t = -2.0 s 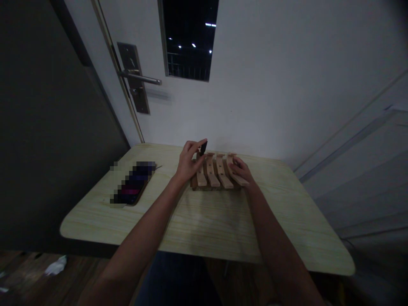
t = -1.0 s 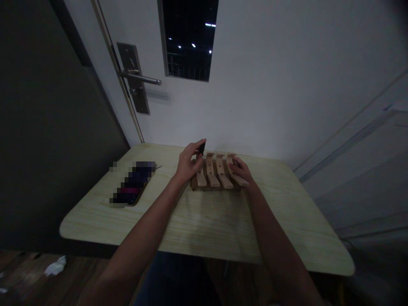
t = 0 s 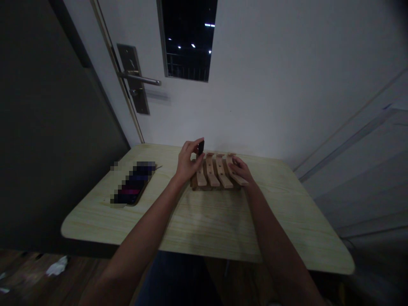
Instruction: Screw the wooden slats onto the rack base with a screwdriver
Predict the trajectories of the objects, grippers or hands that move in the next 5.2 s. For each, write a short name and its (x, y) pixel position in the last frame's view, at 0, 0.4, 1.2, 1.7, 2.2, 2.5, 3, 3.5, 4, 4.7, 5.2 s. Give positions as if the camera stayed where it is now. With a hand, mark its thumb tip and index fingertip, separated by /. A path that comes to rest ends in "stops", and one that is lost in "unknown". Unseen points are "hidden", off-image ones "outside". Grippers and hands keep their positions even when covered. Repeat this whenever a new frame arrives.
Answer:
right hand: (228, 164)/(227, 159) (228, 164)/(227, 158) (228, 164)/(228, 159) (228, 164)/(227, 159) (228, 164)/(227, 159) (234, 157)/(229, 154) (221, 154)/(220, 150) (213, 156)/(212, 153) (211, 155)/(211, 153) (209, 154)/(205, 155) (209, 154)/(205, 154)

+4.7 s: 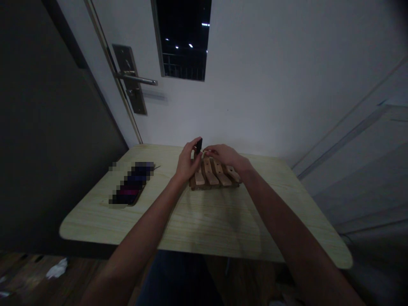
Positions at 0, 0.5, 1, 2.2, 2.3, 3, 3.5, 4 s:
right hand: (207, 153)/(203, 154) (207, 153)/(203, 153) (206, 153)/(202, 152) (207, 152)/(205, 154) (207, 152)/(206, 154) (217, 148)/(216, 155) (217, 148)/(216, 156) (235, 143)/(226, 149)

